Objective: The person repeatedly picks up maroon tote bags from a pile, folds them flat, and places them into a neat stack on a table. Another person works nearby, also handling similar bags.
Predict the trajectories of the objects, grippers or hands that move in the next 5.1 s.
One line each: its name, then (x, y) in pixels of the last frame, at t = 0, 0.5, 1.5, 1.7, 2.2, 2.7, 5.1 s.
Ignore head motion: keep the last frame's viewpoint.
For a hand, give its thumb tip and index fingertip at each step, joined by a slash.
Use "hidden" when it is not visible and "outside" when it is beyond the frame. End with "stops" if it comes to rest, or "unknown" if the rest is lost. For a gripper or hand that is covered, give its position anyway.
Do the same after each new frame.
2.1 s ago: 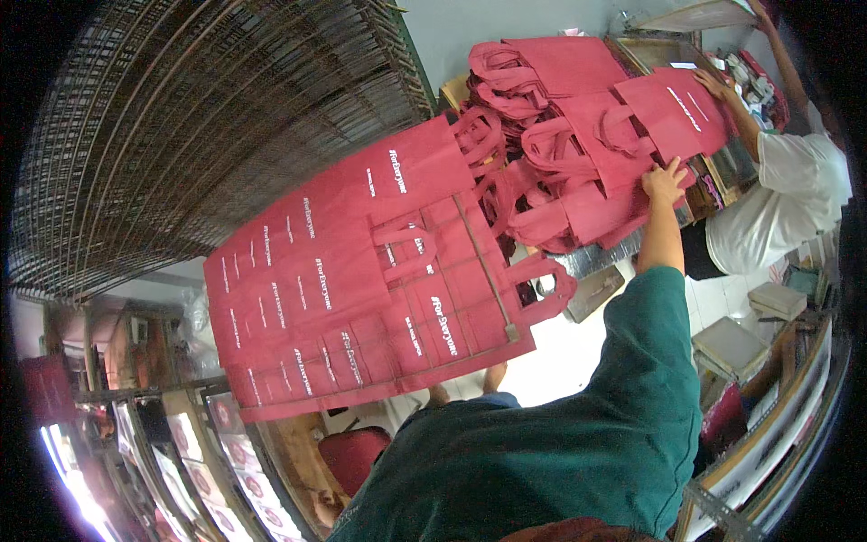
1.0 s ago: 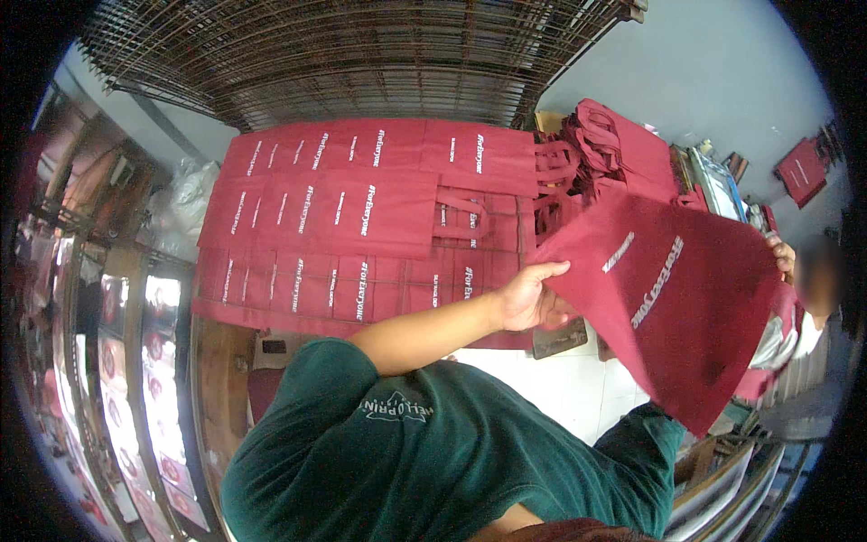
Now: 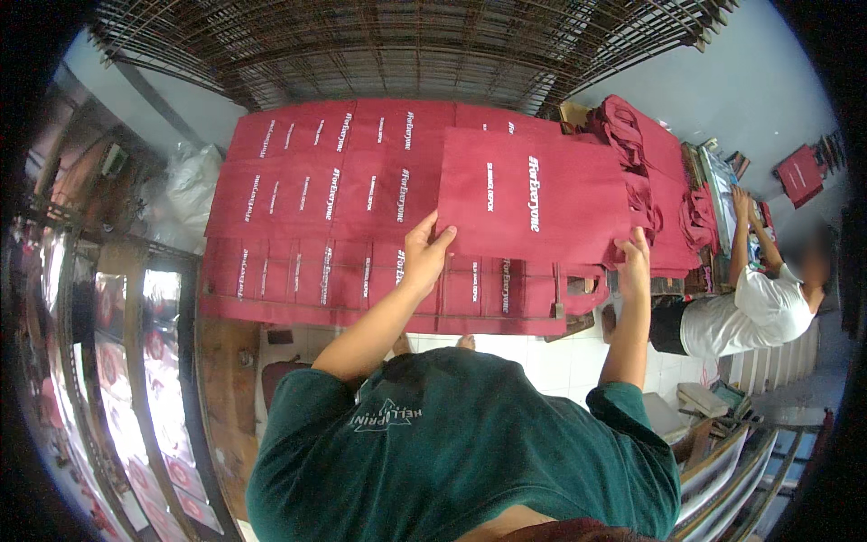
maroon printed tote bag: (531, 196) (503, 208) (506, 204) stops
maroon printed tote bag: hidden hidden (728, 210) (728, 210) (728, 210) (666, 222) (246, 278)
left hand: (455, 229)/(448, 207) (453, 234)/(444, 219) (452, 232)/(444, 220) (453, 234)/(441, 219) (420, 297)/(411, 284) (420, 313)/(410, 305) (250, 311)/(226, 307)
right hand: (619, 243)/(626, 222) (565, 235)/(583, 221) (565, 229)/(581, 223) (589, 243)/(603, 242) (670, 261)/(657, 266) (688, 226)/(694, 219) (306, 301)/(311, 278)

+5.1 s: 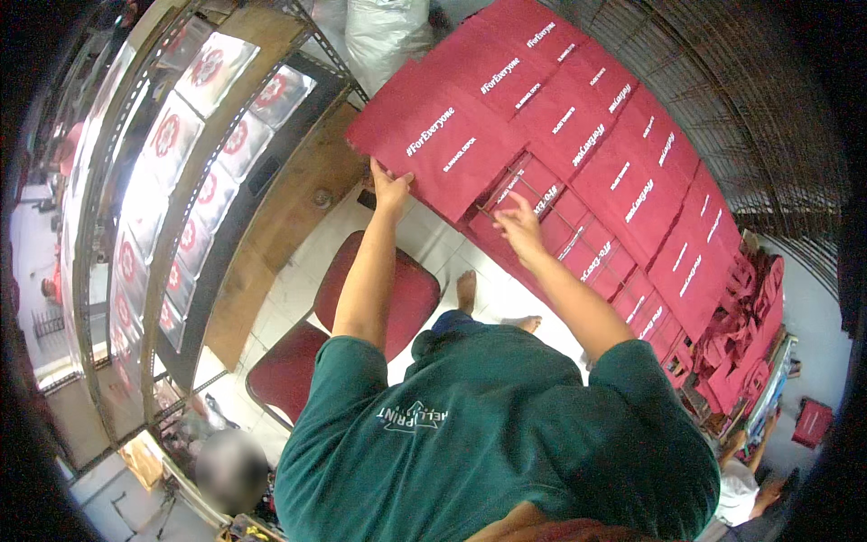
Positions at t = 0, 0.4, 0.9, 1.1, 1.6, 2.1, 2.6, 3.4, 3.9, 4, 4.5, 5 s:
maroon printed tote bag: hidden hidden hidden hidden hidden hidden (788, 470) (775, 419) (766, 432) (761, 447) (743, 250) (760, 238)
left hand: (413, 170)/(383, 147) (423, 168)/(382, 149) (423, 168)/(383, 148) (423, 168)/(382, 149) (493, 194)/(483, 170) (645, 498)/outside (719, 522)/outside (754, 517)/outside (717, 319)/(704, 341) (726, 308)/(732, 358) (824, 203)/(824, 173) unknown
right hand: (497, 210)/(511, 191) (587, 282)/(596, 273) (601, 295)/(609, 286) (602, 295)/(611, 287) (612, 308)/(621, 298) (627, 348)/(635, 344) (704, 406)/(700, 399) (747, 386)/(746, 404) (790, 423)/(801, 414) (788, 425)/(802, 413) (755, 411)/(755, 351) (681, 322)/(689, 301)

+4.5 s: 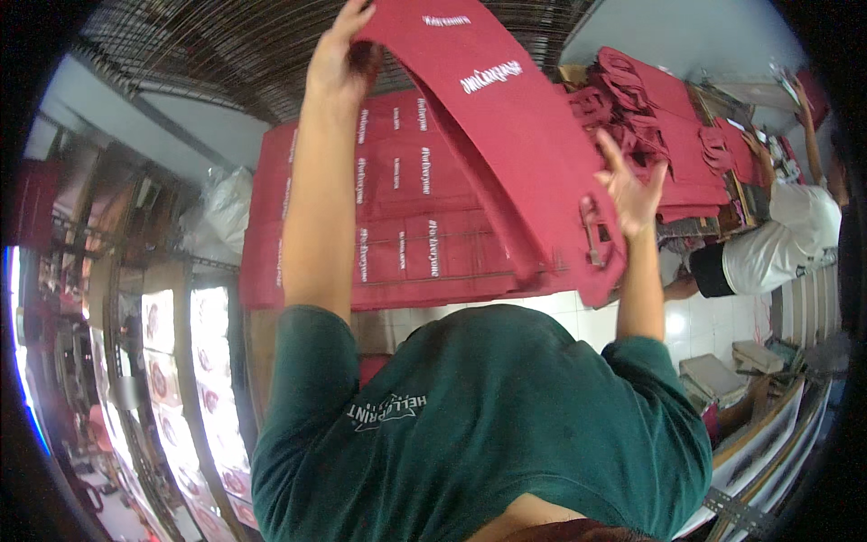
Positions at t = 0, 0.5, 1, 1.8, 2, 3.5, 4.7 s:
maroon printed tote bag: (494, 102) (372, 109) (291, 241) (314, 262) (317, 260) (344, 248) (344, 248)
left hand: (367, 13)/outside (255, 33)/(264, 10) (283, 272)/(279, 247) (317, 288)/(313, 280) (318, 289)/(313, 281) (313, 295)/(292, 289) (441, 235)/(425, 218)
right hand: (669, 164)/(599, 134) (508, 209)/(503, 188) (507, 204)/(501, 188) (496, 214)/(493, 200) (494, 213)/(491, 200) (546, 237)/(556, 230) (692, 152)/(699, 144)

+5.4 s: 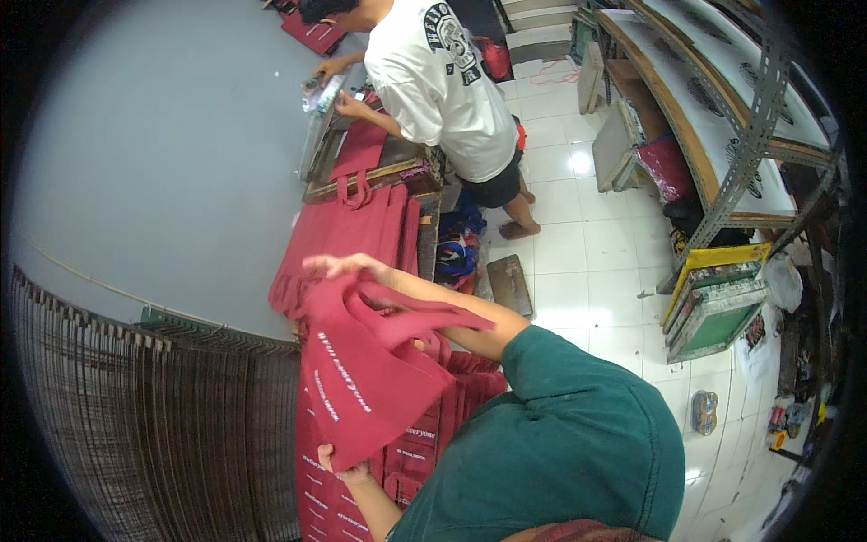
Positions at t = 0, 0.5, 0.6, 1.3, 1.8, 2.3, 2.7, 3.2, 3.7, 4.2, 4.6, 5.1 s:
maroon printed tote bag: (359, 373) (376, 380) (387, 393) (363, 482) (401, 502) stops
maroon printed tote bag: hidden hidden hidden hidden hidden hidden hidden (300, 300) (300, 300) (300, 300) (323, 277) (297, 429)
left hand: (322, 444)/(328, 418) (344, 449)/(333, 431) (363, 449)/(353, 440) (397, 528)/(377, 529) (427, 537)/(423, 536) (431, 537)/(426, 536) (430, 537)/(424, 535) (429, 538)/(422, 537) (416, 533)/(402, 536) (417, 514)/(401, 516) (409, 503)/(396, 504) (362, 467)/(387, 444)
right hand: (336, 265)/(309, 261) (454, 303)/(418, 336) (440, 311)/(424, 329) (416, 413)/(411, 403) (441, 448)/(438, 441) (441, 448)/(438, 440) (434, 439)/(435, 421) (432, 408)/(426, 388) (436, 328)/(448, 309) (384, 312)/(389, 296) (342, 297)/(339, 289) (255, 327)/(257, 329)

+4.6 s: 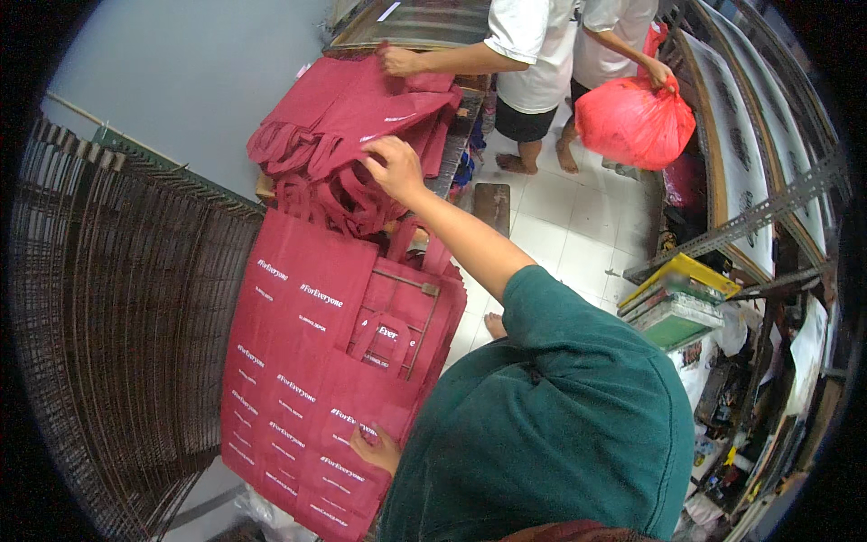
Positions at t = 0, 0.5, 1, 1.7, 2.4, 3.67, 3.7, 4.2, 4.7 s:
maroon printed tote bag: (379, 122) (318, 342) (383, 369) (409, 380) (370, 359) (390, 324) (390, 324) (381, 331) (381, 331)
metal wire drying rack: hidden hidden hidden hidden hidden hidden hidden (152, 397) (139, 378)
left hand: (372, 426)/(358, 426) (336, 380)/(366, 352) (336, 414)/(341, 380) (333, 398)/(337, 373) (387, 413)/(360, 384) (401, 387)/(391, 386) (401, 387)/(390, 387) (130, 351)/(133, 340) (115, 363)/(115, 357)
right hand: (368, 160)/(368, 150) (286, 152)/(285, 157) (402, 217)/(374, 216) (514, 340)/(504, 334) (476, 245)/(468, 231) (445, 259)/(452, 251) (445, 259)/(452, 251) (501, 231)/(510, 223) (514, 221)/(519, 217)

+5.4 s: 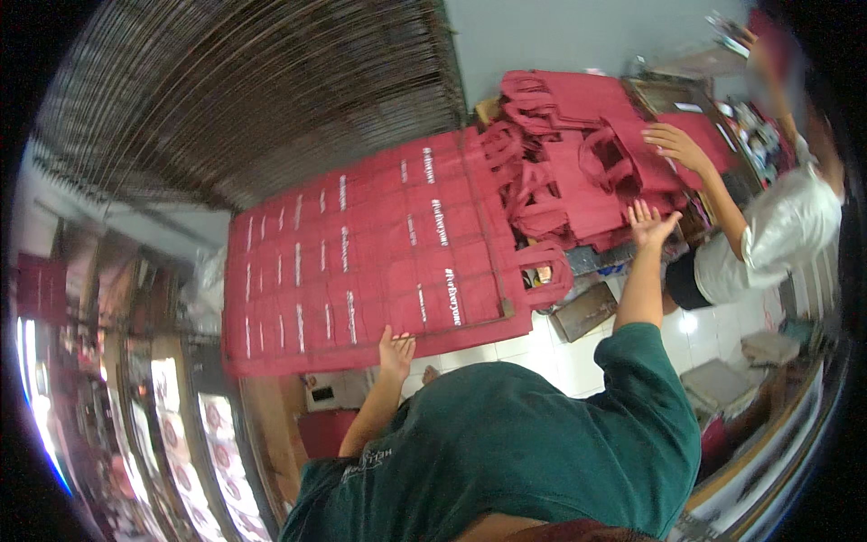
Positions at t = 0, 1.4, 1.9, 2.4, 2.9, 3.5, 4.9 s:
maroon printed tote bag: (664, 152) (267, 321) (193, 249) (252, 233) stops
left hand: (389, 325)/(401, 331) (271, 303)/(279, 288) (177, 296)/(182, 290) (331, 491)/(334, 497) (333, 481)/(337, 485) (333, 471)/(339, 474) (359, 389)/(357, 388)
right hand: (681, 213)/(655, 208) (417, 302)/(415, 282) (262, 248)/(261, 218) (290, 227)/(295, 212) (290, 223)/(297, 209) (277, 245)/(278, 227) (588, 188)/(605, 170)

